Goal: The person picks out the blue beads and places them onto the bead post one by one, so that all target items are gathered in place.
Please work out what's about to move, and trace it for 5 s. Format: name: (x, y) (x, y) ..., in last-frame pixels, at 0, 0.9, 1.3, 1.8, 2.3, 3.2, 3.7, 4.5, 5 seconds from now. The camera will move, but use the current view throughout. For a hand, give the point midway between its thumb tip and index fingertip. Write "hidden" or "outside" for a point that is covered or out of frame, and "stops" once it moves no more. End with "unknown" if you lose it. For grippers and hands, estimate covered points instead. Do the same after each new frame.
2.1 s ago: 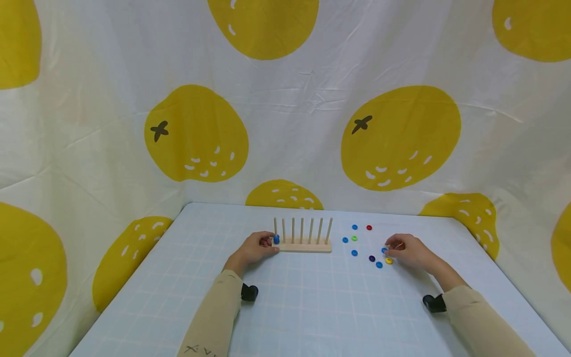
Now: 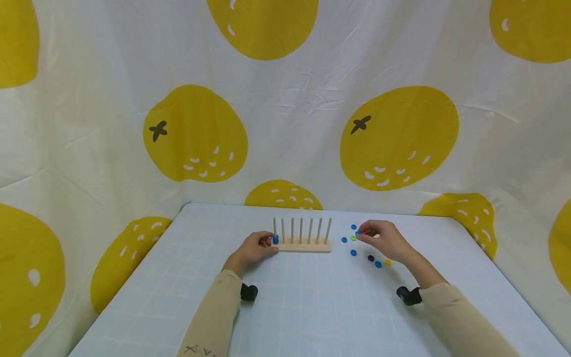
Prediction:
blue bead: (359, 233) (325, 228) (311, 224) (295, 219) (281, 215) (274, 218) (274, 220) (276, 234) (276, 234)
right hand: (358, 237) (323, 232) (309, 228) (292, 223) (278, 219) (271, 221) (272, 223) (276, 223) (281, 222)

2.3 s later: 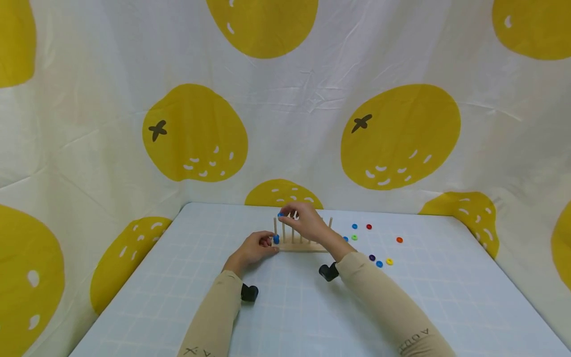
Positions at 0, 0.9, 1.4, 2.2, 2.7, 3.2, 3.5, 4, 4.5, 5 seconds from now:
blue bead: (281, 215) (274, 218) (275, 220) (276, 234) stops
right hand: (278, 219) (271, 221) (272, 223) (276, 223) (282, 222) (302, 222) (315, 223) (341, 233) (370, 251) (382, 268)

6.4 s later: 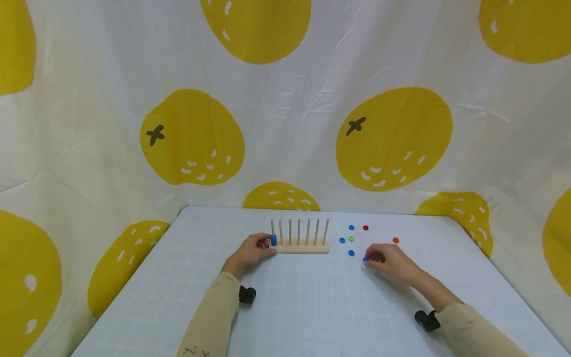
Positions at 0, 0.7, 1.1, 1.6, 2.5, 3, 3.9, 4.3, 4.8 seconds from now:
blue bead: (367, 259) (335, 245) (322, 244) (308, 237) (284, 220) (276, 216) (272, 222) (272, 223) (273, 234)
right hand: (365, 264) (334, 251) (320, 249) (305, 243) (281, 224) (274, 219) (269, 224) stops

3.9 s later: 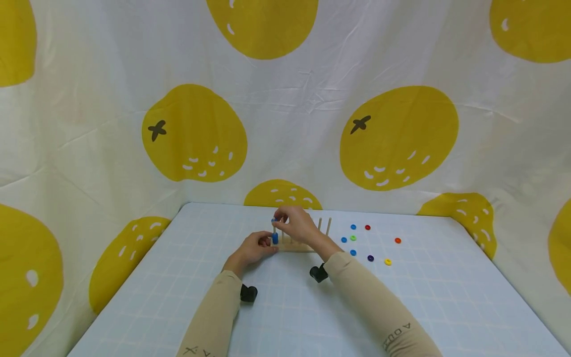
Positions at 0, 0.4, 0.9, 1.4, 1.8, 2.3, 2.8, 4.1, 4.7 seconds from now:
blue bead: (274, 220) (274, 221) (275, 232) stops
right hand: (271, 223) (272, 224) (275, 223) (286, 222) (307, 219) (340, 218) (354, 222) (353, 232) (352, 233)

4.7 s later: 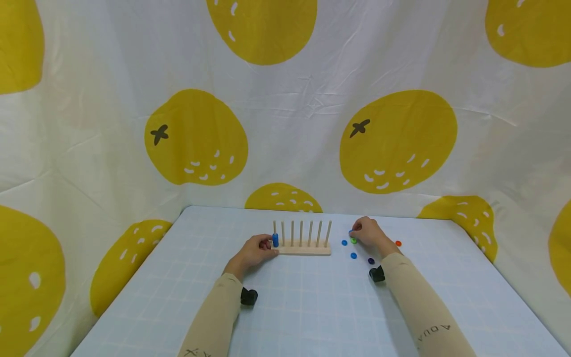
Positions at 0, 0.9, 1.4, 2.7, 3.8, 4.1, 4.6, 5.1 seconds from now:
blue bead: (352, 231) (350, 217) (345, 216) (317, 217) (286, 218) (281, 217) (275, 219) (274, 220)
right hand: (352, 236) (349, 221) (345, 220) (315, 221) (284, 222) (278, 222) (272, 223) (272, 224)

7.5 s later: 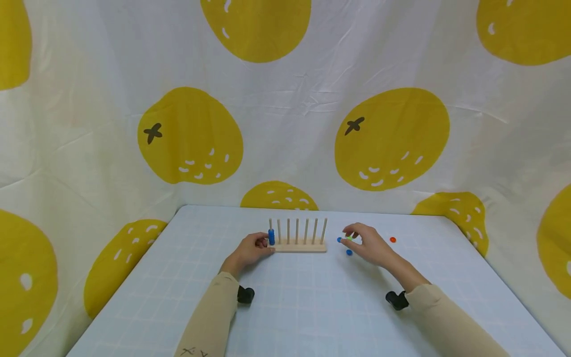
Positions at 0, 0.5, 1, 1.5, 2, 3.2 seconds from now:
blue bead: (349, 252) (349, 252) (349, 252) (349, 251) (345, 244) (320, 229)
right hand: (343, 239) (352, 252) (350, 256) (348, 255) (346, 249) (319, 233)

